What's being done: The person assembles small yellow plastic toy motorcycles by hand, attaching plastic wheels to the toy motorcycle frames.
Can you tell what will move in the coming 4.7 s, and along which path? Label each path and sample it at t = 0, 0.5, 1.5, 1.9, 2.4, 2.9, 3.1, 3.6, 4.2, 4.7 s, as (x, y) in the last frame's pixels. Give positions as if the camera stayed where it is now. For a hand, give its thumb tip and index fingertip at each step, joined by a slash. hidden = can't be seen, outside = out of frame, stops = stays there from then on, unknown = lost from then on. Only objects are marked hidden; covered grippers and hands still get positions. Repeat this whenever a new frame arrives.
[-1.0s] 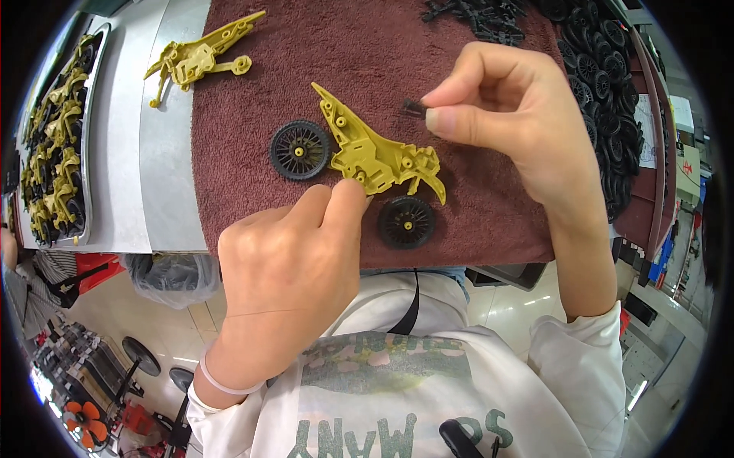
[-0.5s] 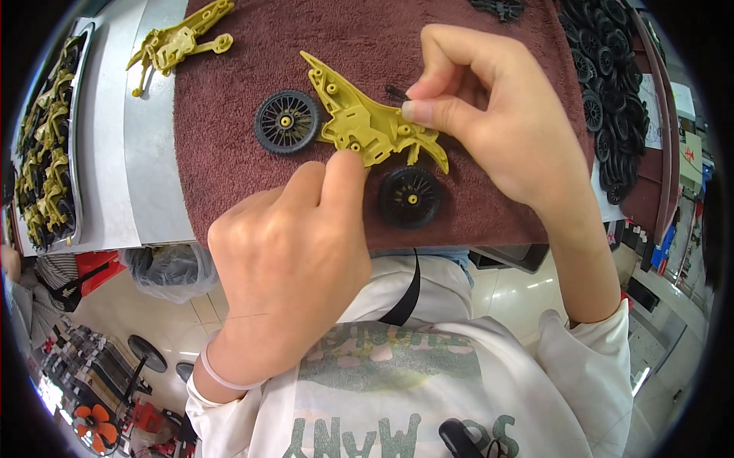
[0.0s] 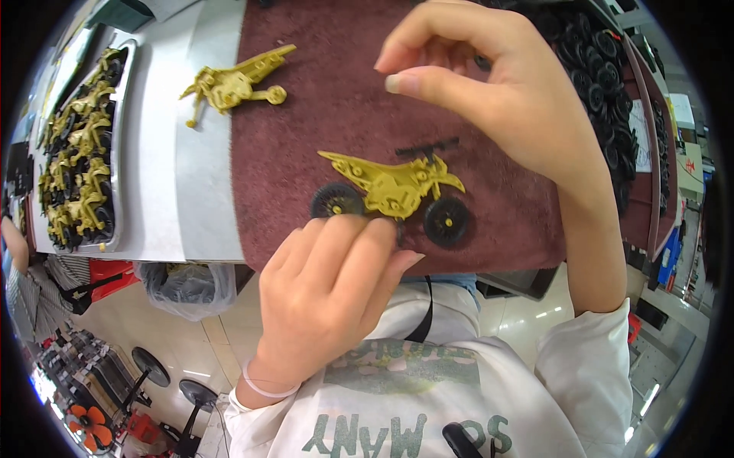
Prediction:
yellow motorcycle frame with black wheels: (392, 188) (401, 182) (402, 216) (402, 216) (402, 213) (409, 211) (408, 206) (407, 201) (409, 200) (410, 196)
yellow motorcycle body half shell: (226, 87) (228, 95) (437, 169) (397, 188) (395, 185) (404, 187) (405, 189) (406, 188) (409, 189) (414, 186)
left hand: (394, 251)/(370, 238) (396, 247)/(407, 225) (367, 229)/(372, 165) (358, 221)/(375, 162) (345, 214)/(371, 156) (358, 218)/(379, 164) (361, 220)/(378, 167) (371, 218)/(374, 169) (377, 224)/(378, 172) (372, 219)/(384, 173)
right hand: (419, 90)/(399, 56) (252, 85)/(218, 74) (428, 204)/(451, 133) (420, 204)/(417, 149) (422, 204)/(424, 163) (429, 202)/(434, 167) (425, 208)/(435, 169) (423, 204)/(437, 168) (423, 209)/(443, 172) (436, 189)/(479, 149)

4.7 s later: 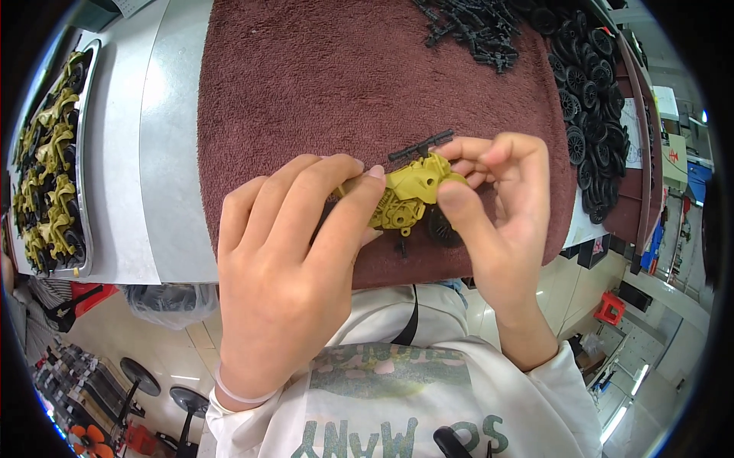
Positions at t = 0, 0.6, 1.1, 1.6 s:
yellow motorcycle frame with black wheels: (403, 207) (394, 259) (419, 299) (467, 273)
yellow motorcycle body half shell: (405, 195) (383, 270) (407, 306) (471, 283)
black toy handlebar: (421, 145) (452, 229) (471, 286) (402, 326)
left hand: (358, 230)/(371, 181) (385, 294)/(345, 232) (397, 333)/(353, 289) (447, 405)/(365, 262)
right hand: (429, 197)/(475, 152) (430, 280)/(519, 165) (441, 323)/(453, 261) (449, 320)/(449, 270)

